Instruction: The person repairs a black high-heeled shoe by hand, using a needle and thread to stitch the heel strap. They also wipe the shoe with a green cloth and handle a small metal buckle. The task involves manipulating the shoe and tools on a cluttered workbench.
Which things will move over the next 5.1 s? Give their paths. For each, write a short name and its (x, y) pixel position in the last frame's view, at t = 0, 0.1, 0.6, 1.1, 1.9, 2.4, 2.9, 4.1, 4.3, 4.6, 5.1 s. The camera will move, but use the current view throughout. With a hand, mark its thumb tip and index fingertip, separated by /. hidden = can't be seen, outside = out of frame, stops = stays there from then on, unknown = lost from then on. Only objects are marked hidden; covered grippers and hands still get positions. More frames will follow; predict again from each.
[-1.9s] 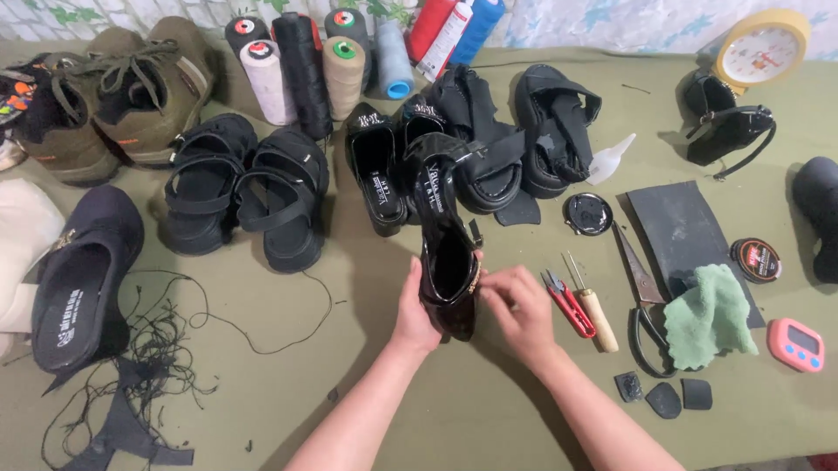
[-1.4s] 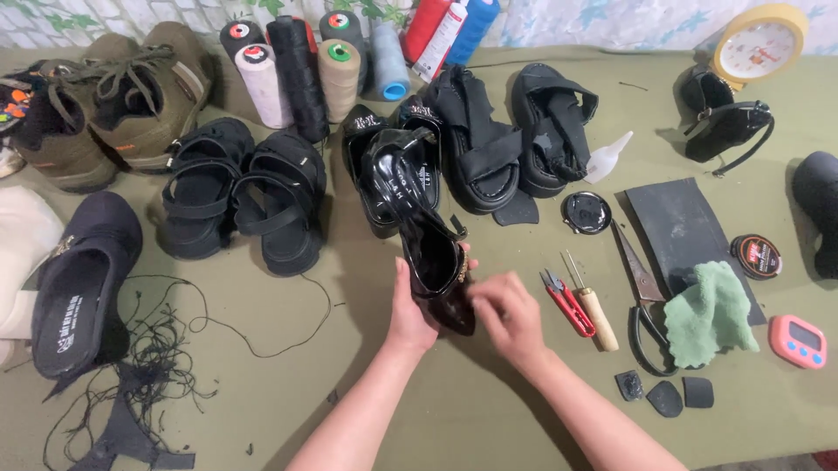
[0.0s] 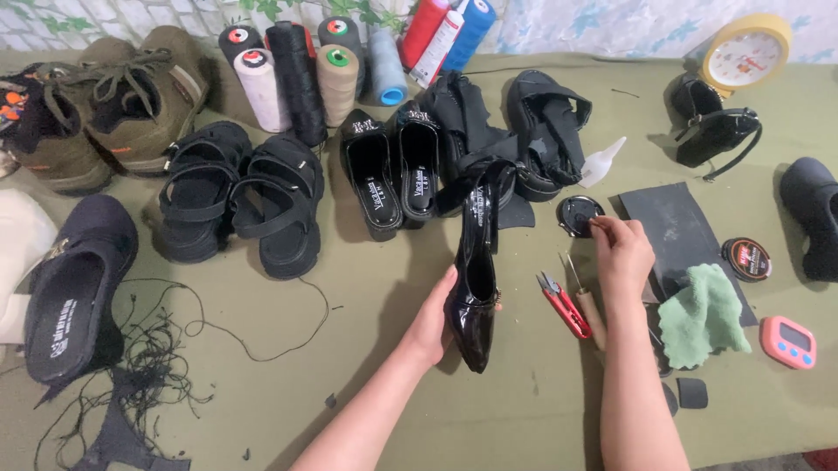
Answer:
small dark polishing sponge: (589, 224) (594, 220) (463, 314) (495, 284) (473, 273) (484, 262) (488, 261) (474, 296) (477, 283) (474, 261) (469, 278)
left hand: (452, 265)/(487, 270) (452, 265)/(487, 271) (460, 247)/(485, 265) (468, 254)/(468, 237) (493, 299)/(465, 248) (505, 309)/(472, 249) (502, 305)/(466, 245) (495, 319)/(461, 244) (499, 317)/(463, 246) (495, 309)/(461, 246) (469, 271)/(467, 245)
right hand: (595, 227)/(598, 223) (597, 222)/(597, 217) (466, 324)/(460, 317) (507, 285)/(502, 275) (476, 268)/(476, 264) (486, 256)/(485, 252) (492, 259)/(492, 254) (479, 300)/(473, 295) (479, 285)/(476, 278) (475, 259)/(474, 251) (477, 288)/(473, 280)

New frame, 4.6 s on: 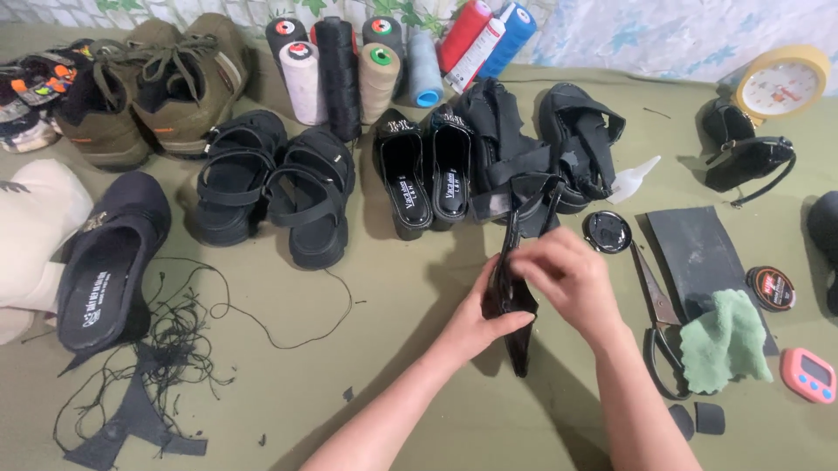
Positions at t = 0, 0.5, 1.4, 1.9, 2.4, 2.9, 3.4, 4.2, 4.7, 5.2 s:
black patent high-heeled shoe with ankle strap: (508, 272) (510, 268) (508, 272) (508, 273) (506, 271) (507, 274) (505, 273) (492, 260) stops
small dark polishing sponge: (511, 266) (504, 282) (493, 311) (516, 328) (616, 236) (523, 326) (484, 366) (486, 306) (490, 329) (498, 318)
left hand: (527, 316)/(493, 251) (507, 275)/(500, 250) (495, 272)/(498, 251) (495, 271)/(497, 251) (493, 269)/(497, 249) (494, 269)/(500, 250) (484, 264)/(489, 267) (474, 242)/(498, 258) (480, 247)/(507, 261) (472, 256)/(509, 268)
right hand: (512, 264)/(512, 256) (510, 293)/(507, 285) (497, 314)/(498, 304) (517, 336)/(521, 325) (625, 237)/(625, 232) (532, 337)/(538, 330) (493, 374)/(485, 363) (490, 306)/(489, 299) (491, 333)/(492, 328) (475, 351)/(474, 349)

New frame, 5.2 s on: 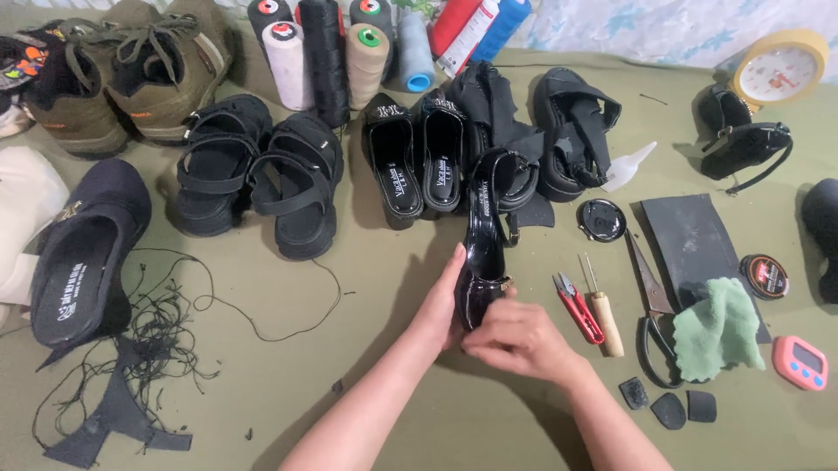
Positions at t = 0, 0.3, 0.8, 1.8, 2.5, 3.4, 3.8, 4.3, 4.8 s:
small dark polishing sponge: (488, 312) (493, 305) (500, 294) (479, 316) (482, 309) (489, 306) (497, 305) (498, 297) (488, 317)
left hand: (462, 249)/(501, 261) (460, 243)/(500, 258) (451, 235)/(495, 255) (480, 266)/(476, 252) (478, 268)/(473, 256) (484, 265)/(475, 255) stops
right hand: (465, 346)/(465, 344) (480, 339)/(481, 336) (498, 297)/(494, 287) (483, 319)/(481, 313) (486, 312)/(485, 305) (491, 307)/(492, 303) (501, 309)/(505, 302) (500, 298)/(503, 291) (488, 320)/(490, 314)

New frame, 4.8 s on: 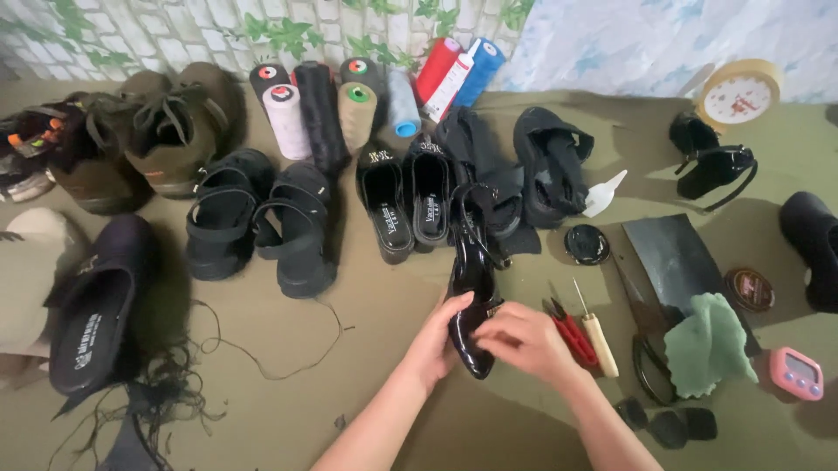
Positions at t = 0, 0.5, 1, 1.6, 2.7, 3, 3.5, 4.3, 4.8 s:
black patent high-heeled shoe with ankle strap: (473, 276) (470, 275) (471, 274) (472, 276) (500, 300) (500, 299) (491, 297) (488, 292) (489, 299)
small dark polishing sponge: (477, 338) (512, 291) (588, 245) (504, 311) (527, 302) (524, 306) (545, 284) (508, 344) (544, 301)
left hand: (473, 288)/(469, 280) (471, 292)/(466, 281) (471, 293)/(464, 281) (465, 290)/(478, 294) (495, 335)/(493, 292) (491, 322)/(490, 290) (481, 304)/(482, 284) (479, 291)/(481, 277) (479, 296)/(480, 282)
right hand: (476, 341)/(477, 335) (520, 297)/(522, 289) (590, 251)/(593, 244) (510, 316)/(508, 312) (529, 304)/(531, 296) (525, 306)/(524, 297) (554, 290)/(553, 280) (509, 351)/(512, 345) (553, 301)/(552, 297)

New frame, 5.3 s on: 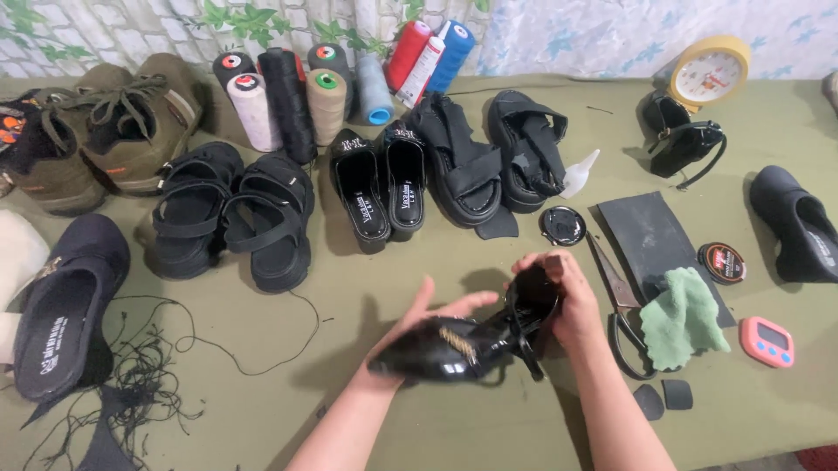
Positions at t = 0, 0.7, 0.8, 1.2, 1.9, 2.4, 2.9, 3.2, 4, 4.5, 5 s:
black patent high-heeled shoe with ankle strap: (471, 345) (444, 293) (440, 290) (418, 282) (409, 281) (412, 282) (397, 283) (396, 279) (410, 287) (405, 282) (408, 293)
small dark polishing sponge: (551, 264) (523, 276) (522, 276) (506, 285) (502, 280) (481, 301) (573, 250) (568, 218) (478, 308) (478, 290) (457, 305)
left hand: (420, 276)/(497, 295) (482, 323)/(447, 255) (478, 307)/(479, 286) (459, 289)/(440, 274) (455, 284)/(430, 270) (460, 284)/(437, 265) (445, 279)/(423, 263) (445, 279)/(421, 260) (430, 271)/(436, 271) (410, 266)/(427, 287) (422, 277)/(431, 294)
right hand: (556, 262)/(551, 276) (536, 275)/(517, 277) (537, 274)/(514, 268) (508, 288)/(509, 285) (507, 286)/(507, 281) (482, 307)/(482, 299) (580, 252)/(580, 250) (567, 220)/(572, 214) (475, 311)/(474, 303) (484, 293)/(482, 287) (458, 307)/(456, 301)

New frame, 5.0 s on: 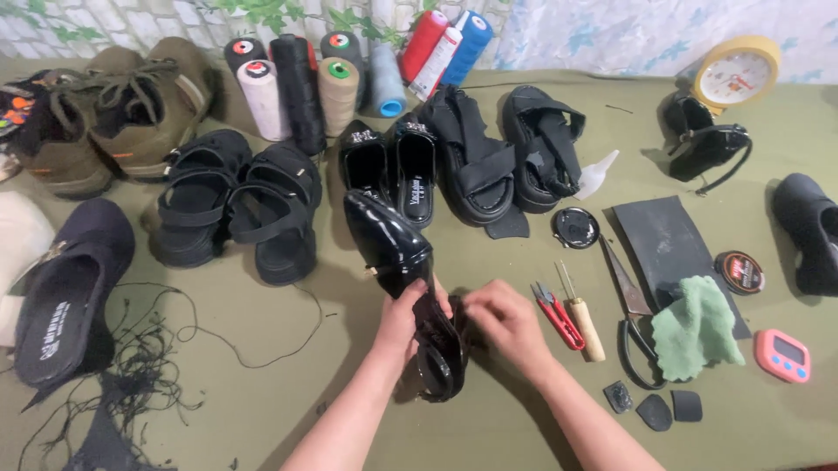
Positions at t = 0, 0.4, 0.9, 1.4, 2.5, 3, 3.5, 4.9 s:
black patent high-heeled shoe with ankle strap: (414, 290) (396, 289) (387, 288) (398, 287) (482, 306) stops
small dark polishing sponge: (463, 306) (487, 291) (454, 326) (485, 304) (604, 243) (576, 241) (606, 245) hidden
left hand: (428, 276)/(437, 293) (399, 265)/(407, 286) (377, 261)/(398, 277) (386, 260)/(411, 275) (490, 334)/(498, 301) (475, 318)/(458, 274) (463, 327)/(462, 279) (468, 369)/(469, 354)
right hand: (464, 308)/(463, 301) (492, 296)/(487, 286) (457, 332)/(455, 324) (492, 308)/(492, 303) (611, 247)/(602, 242) (573, 253)/(580, 237) (615, 249)/(614, 242) (627, 263)/(603, 260)

